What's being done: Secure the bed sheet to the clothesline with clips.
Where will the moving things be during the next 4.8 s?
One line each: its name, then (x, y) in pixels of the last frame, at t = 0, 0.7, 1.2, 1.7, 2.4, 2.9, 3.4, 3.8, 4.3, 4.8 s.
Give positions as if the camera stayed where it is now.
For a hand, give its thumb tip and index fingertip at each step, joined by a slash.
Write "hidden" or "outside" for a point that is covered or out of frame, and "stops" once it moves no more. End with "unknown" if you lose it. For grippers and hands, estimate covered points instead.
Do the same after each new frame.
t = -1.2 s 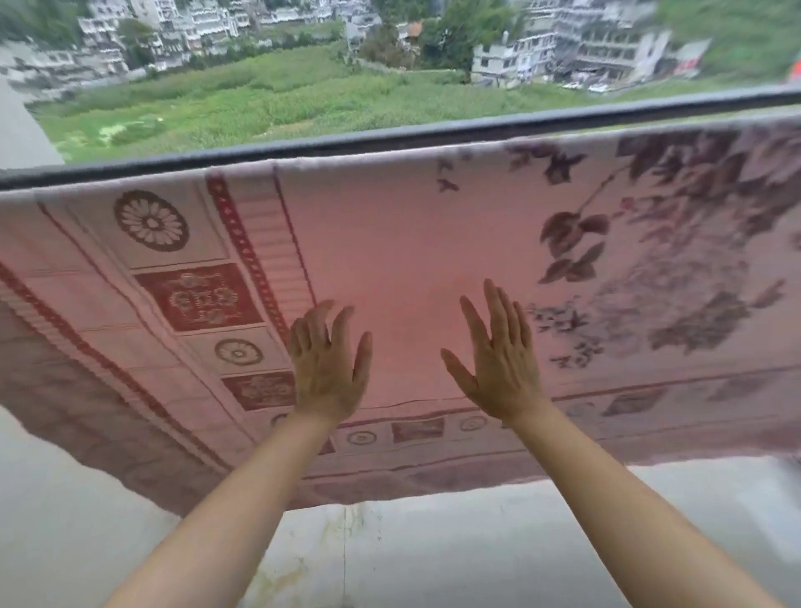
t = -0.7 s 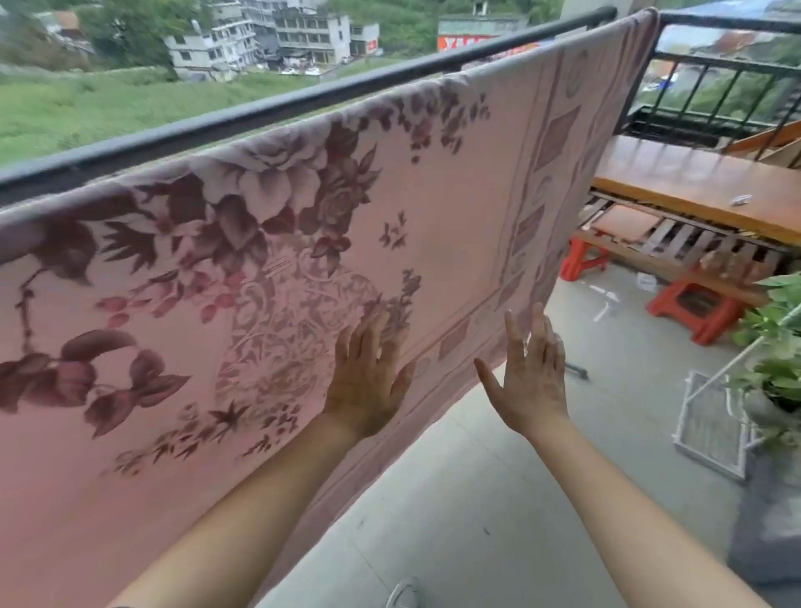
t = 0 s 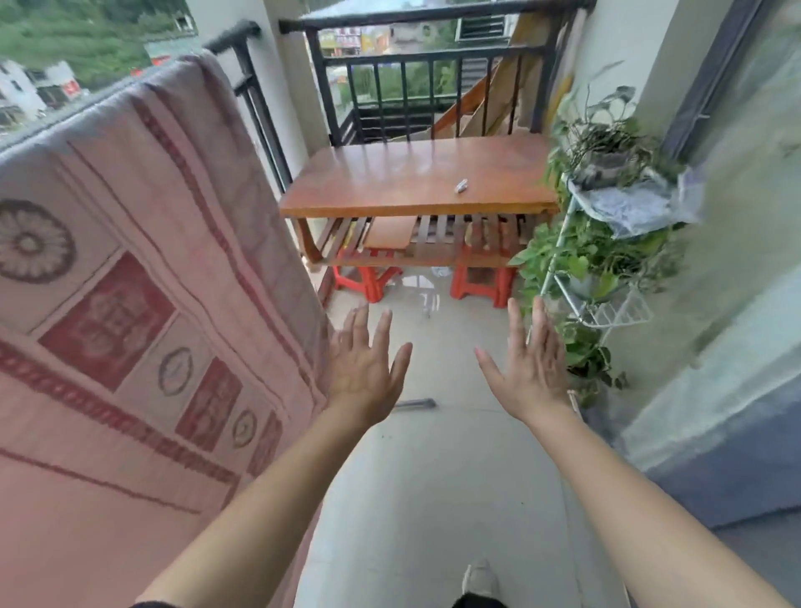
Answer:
gray plastic clothes clip: (462, 186) (462, 186) (462, 186) (462, 186) (389, 175) (332, 256) (212, 520) outside hidden hidden
left hand: (404, 345)/(383, 318) (394, 172)/(380, 165) (423, 145)/(411, 142) (434, 193)/(424, 196) (367, 190)/(351, 194) (322, 275)/(325, 293) outside unknown
right hand: (482, 349)/(518, 301) (437, 176)/(453, 154) (451, 156)/(466, 143) (461, 181)/(469, 179) (388, 175)/(385, 174) (338, 256)/(336, 259) (210, 518)/(200, 531) outside unknown

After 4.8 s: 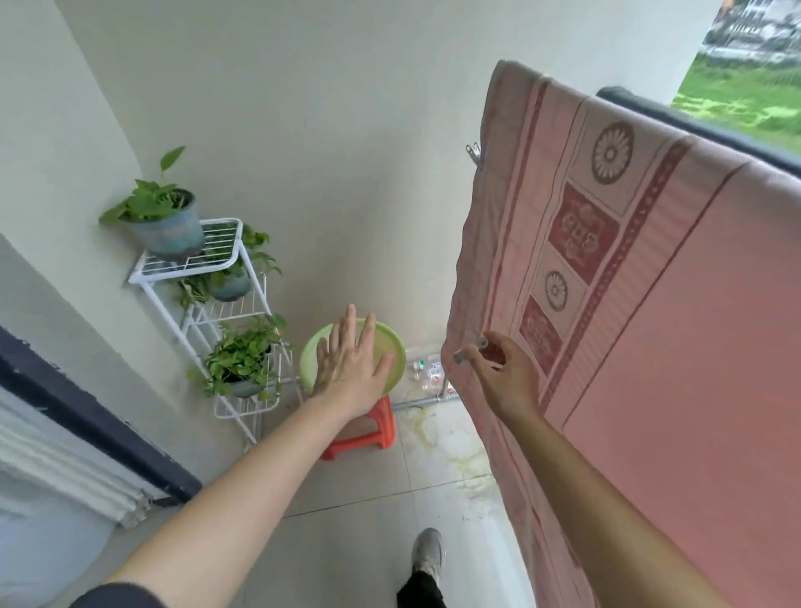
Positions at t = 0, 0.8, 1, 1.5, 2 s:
gray plastic clothes clip: (469, 351) (449, 213) (453, 217) (449, 210) (448, 198)
left hand: (389, 349)/(368, 311) (409, 245)/(396, 231) (428, 261)/(420, 250) (465, 275)/(472, 275) (466, 269)/(472, 274)
right hand: (462, 351)/(474, 339) (453, 205)/(456, 203) (457, 209)/(462, 210) (455, 201)/(461, 202) (447, 187)/(457, 187)

